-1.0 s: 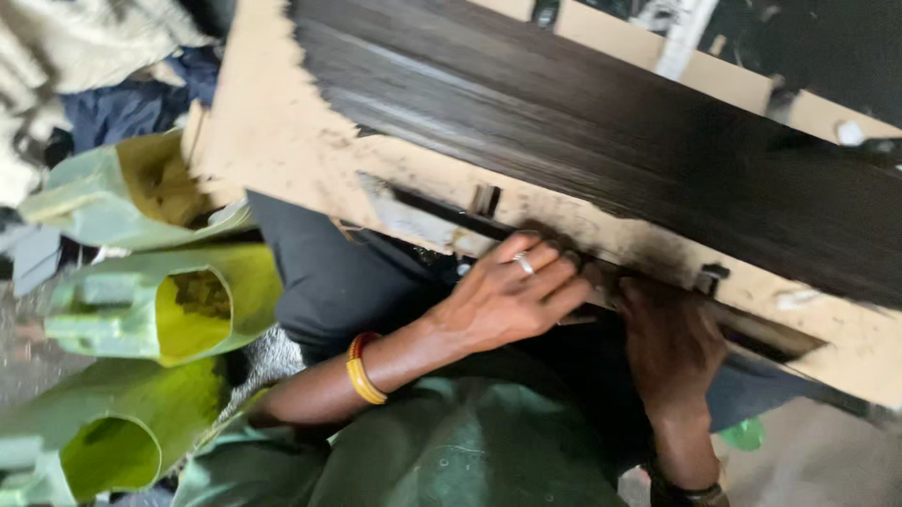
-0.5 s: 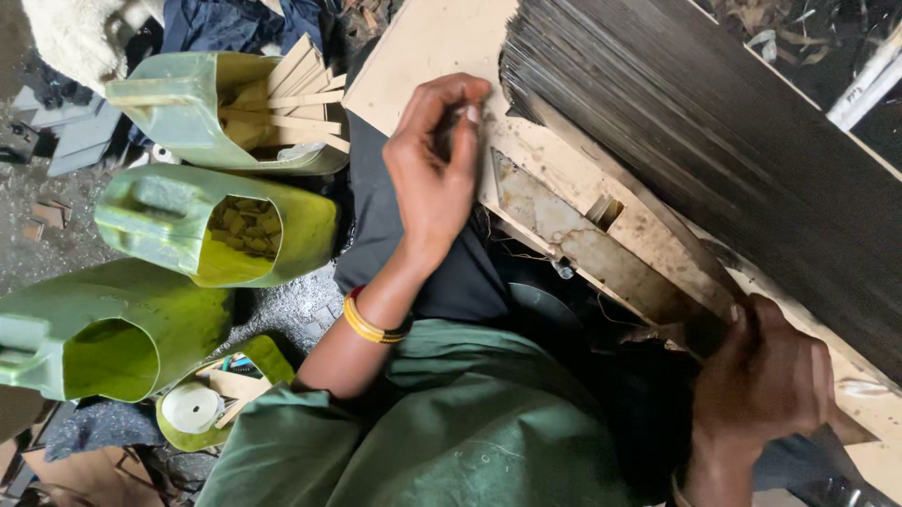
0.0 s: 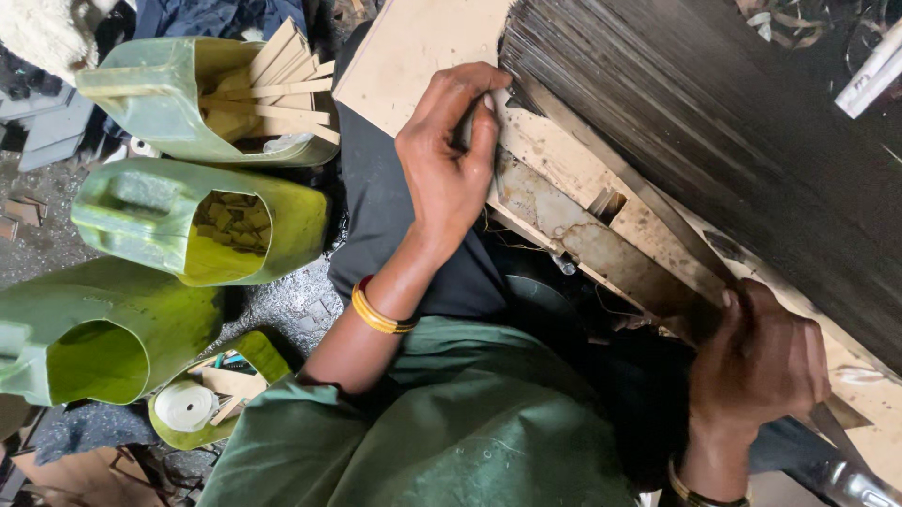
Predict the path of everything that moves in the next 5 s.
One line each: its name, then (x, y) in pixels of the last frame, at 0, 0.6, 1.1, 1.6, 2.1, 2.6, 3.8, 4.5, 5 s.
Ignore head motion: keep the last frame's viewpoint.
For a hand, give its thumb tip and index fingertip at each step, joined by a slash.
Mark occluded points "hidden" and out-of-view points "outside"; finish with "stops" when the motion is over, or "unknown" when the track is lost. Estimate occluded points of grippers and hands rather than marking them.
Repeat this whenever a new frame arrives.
thin dark pointed metal tool: hidden hidden hidden hidden hidden hidden hidden (855, 402) outside
left hand: (481, 107)/(497, 85) (504, 96)/(495, 87) (498, 102)/(491, 88) (493, 101)/(489, 87) (495, 105)/(489, 88) (516, 147)/(521, 125) (665, 230)/(699, 216) (651, 232)/(677, 228) (657, 244)/(663, 234)
right hand: (735, 307)/(742, 303) (735, 293)/(744, 283) (735, 292)/(730, 276) (743, 285)/(739, 280) (756, 298)/(740, 274) (712, 273)/(711, 268) outside (803, 355)/(830, 358) outside

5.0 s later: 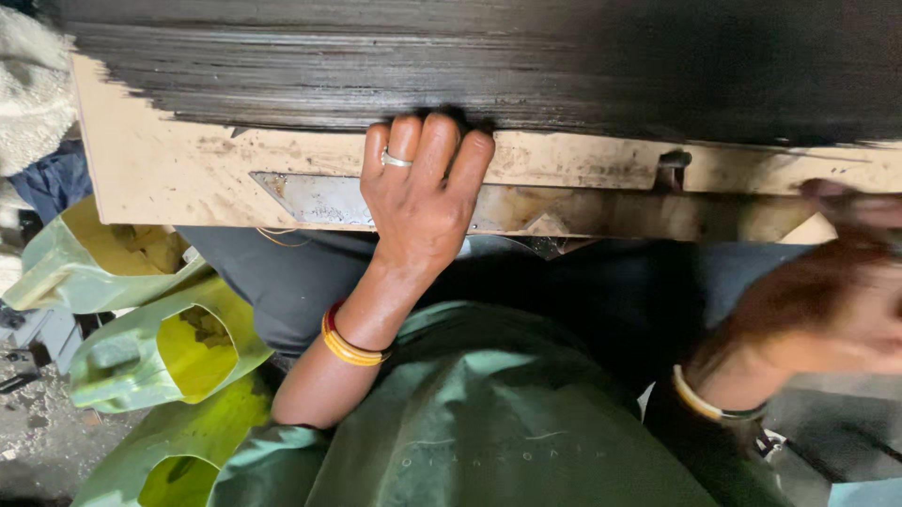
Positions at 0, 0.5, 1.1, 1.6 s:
left hand: (480, 154)/(474, 143) (417, 169)/(423, 116) (378, 179)/(388, 133) (359, 157)/(367, 121)
right hand: (864, 285)/(852, 228) (795, 31)/outside (734, 163)/(740, 157) (750, 175)/(747, 179)

